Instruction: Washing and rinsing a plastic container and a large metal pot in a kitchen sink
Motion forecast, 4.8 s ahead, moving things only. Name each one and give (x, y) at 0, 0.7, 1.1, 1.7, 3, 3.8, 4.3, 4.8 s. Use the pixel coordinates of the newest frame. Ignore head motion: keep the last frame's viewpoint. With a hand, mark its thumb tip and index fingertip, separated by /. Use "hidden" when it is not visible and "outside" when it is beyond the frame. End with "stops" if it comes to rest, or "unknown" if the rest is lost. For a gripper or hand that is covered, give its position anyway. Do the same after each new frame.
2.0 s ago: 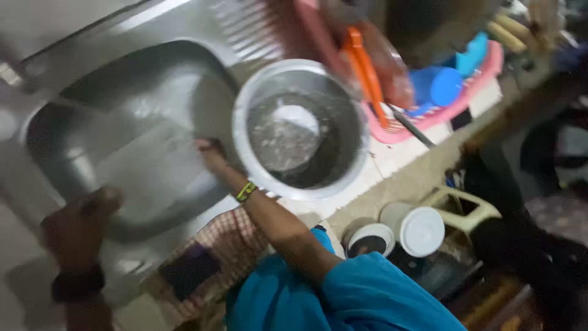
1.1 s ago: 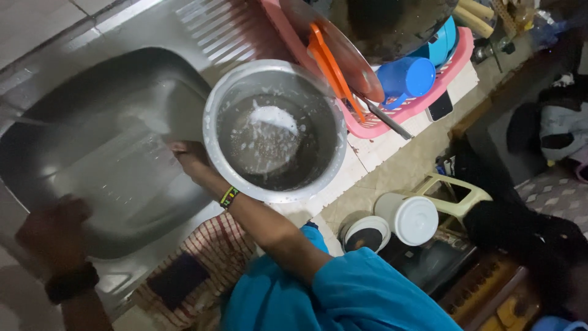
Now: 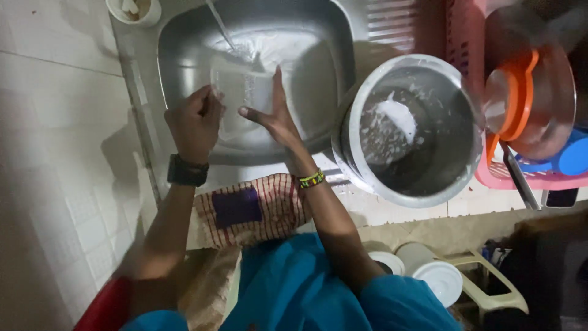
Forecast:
clear rectangular plastic container: (244, 99) (256, 108) (260, 109) (269, 99) (260, 103) (262, 104) (266, 107) (269, 120)
left hand: (213, 92)/(213, 89) (250, 107)/(255, 117) (255, 105)/(260, 111) (268, 137)/(267, 124) (273, 147)/(279, 142) (269, 149)/(287, 133) (286, 158)/(288, 141) (285, 163)/(290, 152)
right hand: (239, 110)/(280, 63) (271, 122)/(262, 97) (271, 117)/(266, 90) (286, 105)/(269, 92) (310, 99)/(280, 106) (317, 103)/(262, 89) (325, 101)/(257, 95) (327, 109)/(258, 110)

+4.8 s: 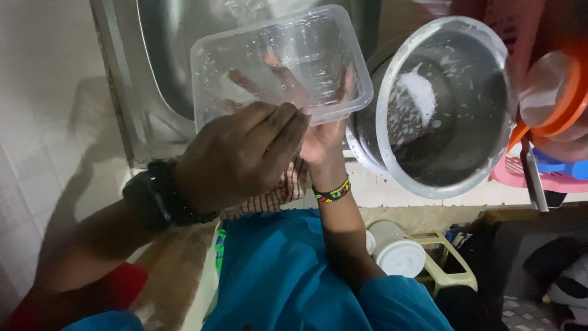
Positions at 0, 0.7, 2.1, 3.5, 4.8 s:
clear rectangular plastic container: (280, 72) (285, 80) (288, 72) (308, 78) (315, 68)
left hand: (294, 130)/(305, 117) (288, 140)/(283, 129) (271, 103)/(274, 87) (280, 109)/(275, 97) (264, 91)/(258, 101)
right hand: (353, 68)/(266, 58) (353, 74)/(281, 65) (348, 68)/(291, 67) (293, 86)/(351, 34) (283, 91)/(378, 48)

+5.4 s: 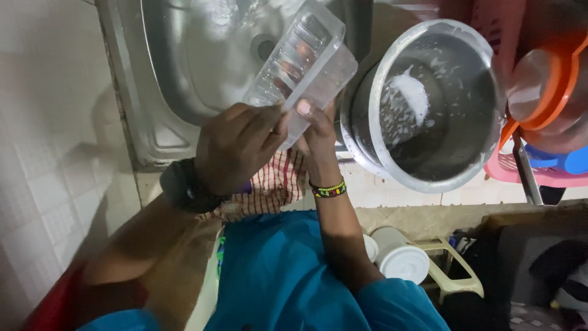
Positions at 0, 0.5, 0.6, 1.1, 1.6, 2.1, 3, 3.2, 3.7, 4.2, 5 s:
clear rectangular plastic container: (301, 74) (305, 70) (305, 71) (304, 70) (305, 64) (289, 66) (269, 56) (269, 55) (270, 59) (275, 58) (285, 67)
left hand: (285, 120)/(284, 109) (291, 128)/(285, 112) (287, 128)/(286, 117) (275, 104)/(273, 121) (277, 130)/(275, 126) (270, 116)/(269, 111) (268, 112)/(271, 107) (271, 108)/(270, 97) (260, 96)/(264, 90) (263, 103)/(270, 98) (270, 120)/(260, 110)
right hand: (306, 97)/(305, 64) (303, 106)/(330, 42) (304, 108)/(329, 44) (313, 98)/(305, 44) (339, 69)/(311, 47) (315, 66)/(297, 62) (308, 55)/(271, 55) (309, 57)/(272, 55) (306, 59)/(271, 56) (313, 56)/(278, 56) (318, 65)/(290, 59)

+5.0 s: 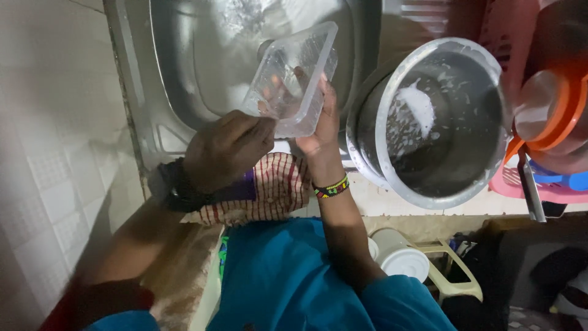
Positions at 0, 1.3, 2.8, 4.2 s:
clear rectangular plastic container: (292, 81) (301, 88) (300, 91) (248, 14)
left hand: (276, 135)/(266, 125) (278, 144)/(275, 145) (267, 142)/(268, 134) (241, 50)/(241, 57)
right hand: (324, 77)/(297, 71) (328, 87)/(310, 73) (313, 77)/(297, 79) (288, 39)/(275, 25)

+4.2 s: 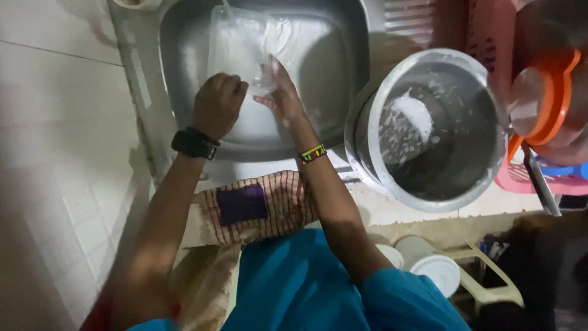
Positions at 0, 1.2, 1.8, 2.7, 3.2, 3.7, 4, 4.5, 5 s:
clear rectangular plastic container: (242, 51) (228, 45) (253, 43) (243, 46) (241, 42) (238, 39) (249, 40) (256, 45) (236, 50)
left hand: (238, 82)/(239, 88) (225, 63)/(191, 48) (251, 79)/(242, 70) (236, 69)/(226, 40) (225, 57)/(224, 57) (214, 57)/(207, 13) (226, 44)/(218, 8) (229, 37)/(230, 17) (211, 35)/(211, 24)
right hand: (280, 67)/(268, 55) (261, 72)/(265, 48) (275, 70)/(284, 51) (271, 62)/(269, 45) (287, 48)/(288, 16) (275, 50)/(272, 40) (283, 59)/(283, 48) (287, 64)/(287, 51) (272, 56)/(272, 45)

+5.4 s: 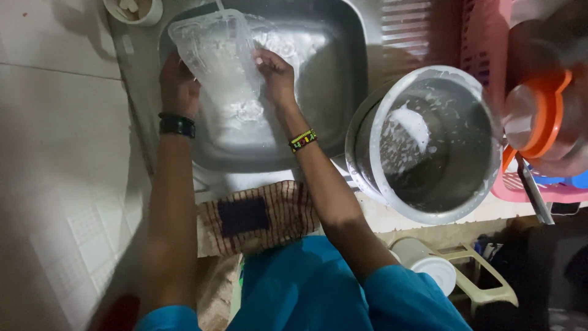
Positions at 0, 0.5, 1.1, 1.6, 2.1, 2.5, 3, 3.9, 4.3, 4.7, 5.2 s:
clear rectangular plastic container: (219, 57) (213, 52) (205, 63) (200, 69) (219, 61) (250, 48) (259, 59) (254, 74) (229, 57) stops
left hand: (202, 60)/(195, 37) (187, 56)/(191, 42) (183, 60)/(179, 66) (185, 68)/(177, 77) (186, 67)/(182, 74) (210, 42)/(218, 42) (201, 41)/(229, 34) (218, 51)/(228, 26) (184, 56)/(158, 26) (236, 82)/(207, 60) (220, 55)/(212, 35)
right hand: (255, 58)/(254, 51) (254, 49)/(250, 45) (243, 62)/(239, 63) (247, 86)/(235, 73) (253, 67)/(251, 59) (279, 57)/(273, 60) (283, 62)/(283, 49) (279, 113)/(281, 92) (272, 87)/(271, 74) (272, 77)/(282, 50) (288, 95)/(297, 77)

